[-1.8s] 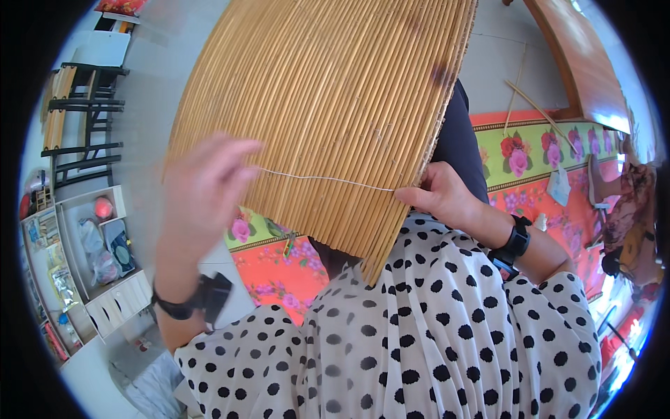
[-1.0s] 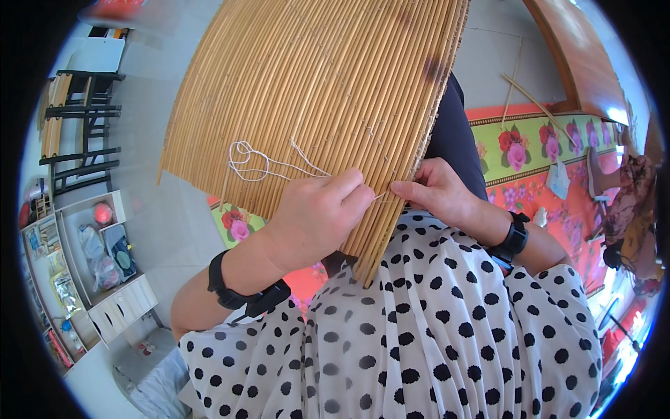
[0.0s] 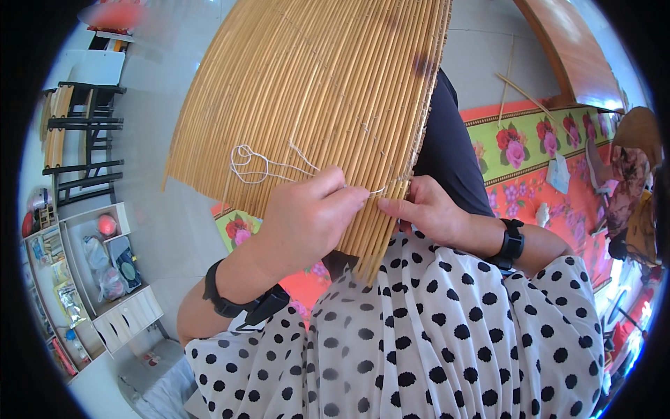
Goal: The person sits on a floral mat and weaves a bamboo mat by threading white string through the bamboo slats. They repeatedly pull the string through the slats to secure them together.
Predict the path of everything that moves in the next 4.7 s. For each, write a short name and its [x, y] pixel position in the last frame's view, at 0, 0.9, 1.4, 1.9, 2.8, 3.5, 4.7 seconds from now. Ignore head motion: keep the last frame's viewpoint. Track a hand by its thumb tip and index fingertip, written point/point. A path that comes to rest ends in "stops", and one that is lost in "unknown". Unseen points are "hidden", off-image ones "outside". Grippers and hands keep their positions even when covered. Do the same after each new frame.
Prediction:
bamboo slat mat: [316, 96] [320, 95] [320, 93] [320, 91] [320, 92] [316, 123] [317, 139]
white string with needle: [272, 168] [271, 167] [266, 164] [273, 164] [267, 166] [289, 167] [303, 156]
left hand: [353, 207]/[361, 196] [361, 211]/[356, 209] [366, 204]/[361, 201] [377, 209]/[377, 203] [379, 192]/[372, 187] [359, 234]/[358, 216] [282, 220]/[304, 189]
right hand: [376, 205]/[373, 211] [375, 206]/[369, 208] [373, 206]/[375, 211] [373, 209]/[382, 214] [371, 204]/[382, 216] [365, 203]/[362, 209] [352, 211]/[350, 222]

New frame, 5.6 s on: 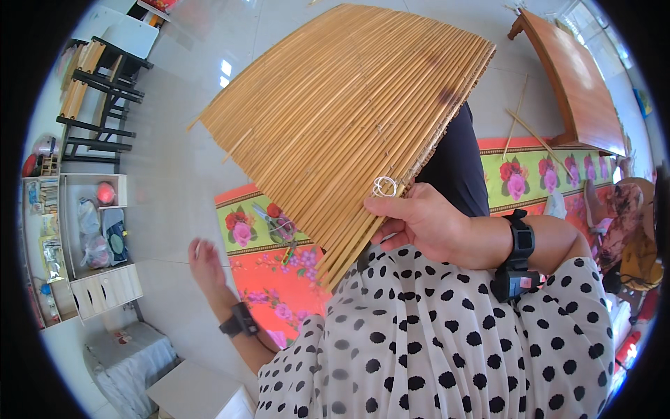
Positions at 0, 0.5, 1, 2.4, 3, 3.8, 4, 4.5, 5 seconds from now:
bamboo slat mat: [351, 115] [344, 118] [343, 118] [340, 123] [340, 118] [339, 117] [337, 120] [335, 124] [329, 128]
left hand: [200, 250]/[199, 246] [347, 249]/[350, 222] [300, 220]/[306, 212] [283, 222]/[287, 217] [278, 234]/[281, 227] [293, 225]/[298, 216] [287, 224]/[293, 217] [268, 223]/[274, 217] [169, 269]/[168, 259]
right hand: [362, 201]/[356, 213] [361, 203]/[357, 216] [361, 210]/[356, 219] [360, 216]/[357, 218] [357, 215]/[354, 212] [414, 193]/[404, 182] [397, 190]/[378, 182] [389, 201]/[374, 196] [382, 201]/[360, 192]

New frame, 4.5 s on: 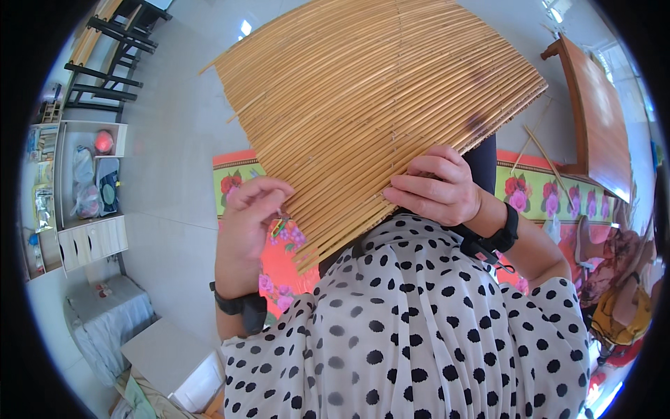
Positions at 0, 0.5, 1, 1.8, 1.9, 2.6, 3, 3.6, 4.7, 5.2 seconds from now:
bamboo slat mat: [366, 107] [362, 111] [351, 100] [315, 38] [319, 29] [322, 4] outside [321, 2] [347, 96] [345, 97]
white string with needle: hidden hidden hidden [322, 49] [277, 56] [351, 2] [346, 27] [345, 37] hidden hidden
left hand: [274, 194]/[282, 188] [162, 223]/[162, 212] [211, 221]/[211, 216] [316, 84]/[317, 68] [289, 82]/[283, 64] [345, 29]/[338, 12] [334, 29]/[328, 12] [327, 34]/[321, 19] [349, 215]/[345, 196] [353, 221]/[350, 200]
right hand: [403, 197]/[391, 190] [398, 196]/[380, 184] [386, 163]/[372, 145] [384, 24]/outside [391, 14]/outside outside outside outside [378, 201]/[352, 176] [382, 204]/[355, 180]

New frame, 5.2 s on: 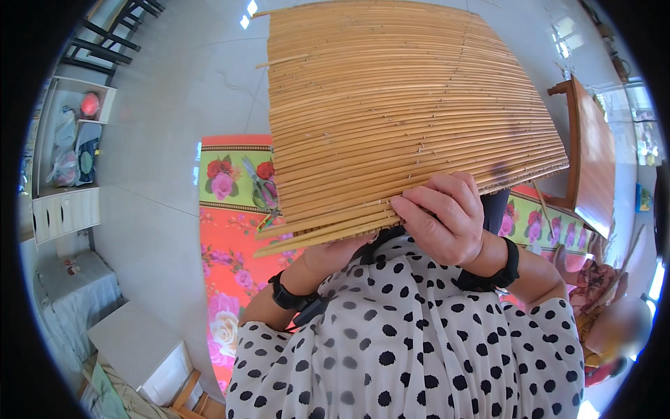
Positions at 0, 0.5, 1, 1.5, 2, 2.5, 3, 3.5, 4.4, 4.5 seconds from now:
left hand: [370, 234]/[372, 213] [368, 240]/[366, 213] [374, 243]/[367, 208] [373, 241]/[368, 207] [370, 241]/[365, 208] [362, 232]/[359, 201] [352, 226]/[353, 193] [326, 192]/[350, 180] [328, 198]/[351, 188] [329, 199]/[351, 188]

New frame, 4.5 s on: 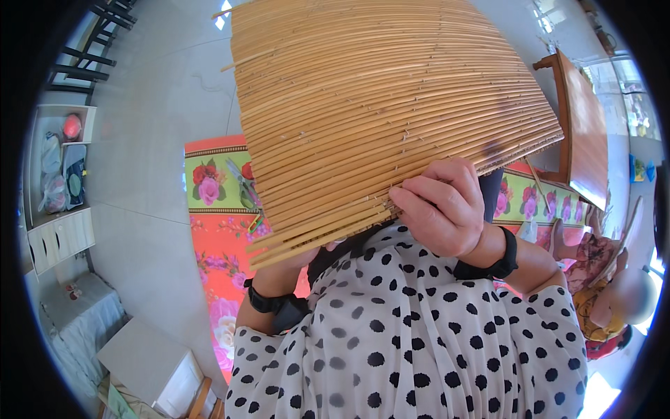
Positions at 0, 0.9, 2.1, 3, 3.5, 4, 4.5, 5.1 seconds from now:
bamboo slat mat: [379, 103] [375, 102] [353, 47] outside outside [376, 88] [375, 108] [365, 115]
white string with needle: hidden hidden [333, 193] outside outside [365, 200] hidden hidden
left hand: [309, 197]/[332, 183] [341, 224]/[342, 206] [353, 94]/[342, 133] [397, 20]/[396, 0] [404, 17]/[406, 1] [338, 192]/[359, 176] [334, 237]/[339, 230] [338, 237]/[342, 224]
right hand: [410, 211]/[399, 189] [406, 214]/[395, 193] [401, 62]/[426, 34] outside outside [420, 146]/[434, 121] [398, 213]/[399, 202] [396, 220]/[389, 204]

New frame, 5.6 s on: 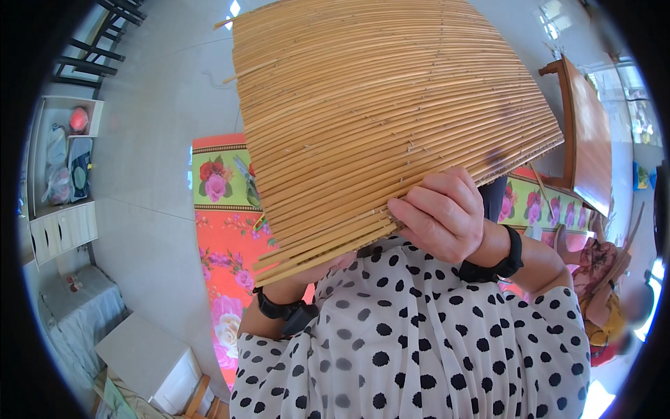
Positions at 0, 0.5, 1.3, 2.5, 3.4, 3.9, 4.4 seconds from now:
bamboo slat mat: [379, 113] [378, 113] [378, 114] [381, 114] [382, 113] [385, 117] [358, 52]
left hand: [342, 240]/[347, 223] [347, 241]/[353, 219] [341, 243]/[345, 227] [341, 240]/[337, 238] [340, 222]/[342, 214] [336, 233]/[336, 219] [374, 108]/[385, 74]
right hand: [410, 220]/[398, 199] [412, 224]/[398, 201] [412, 225]/[396, 204] [409, 213]/[398, 198] [412, 219]/[400, 199] [423, 215]/[411, 191] [421, 79]/[434, 46]

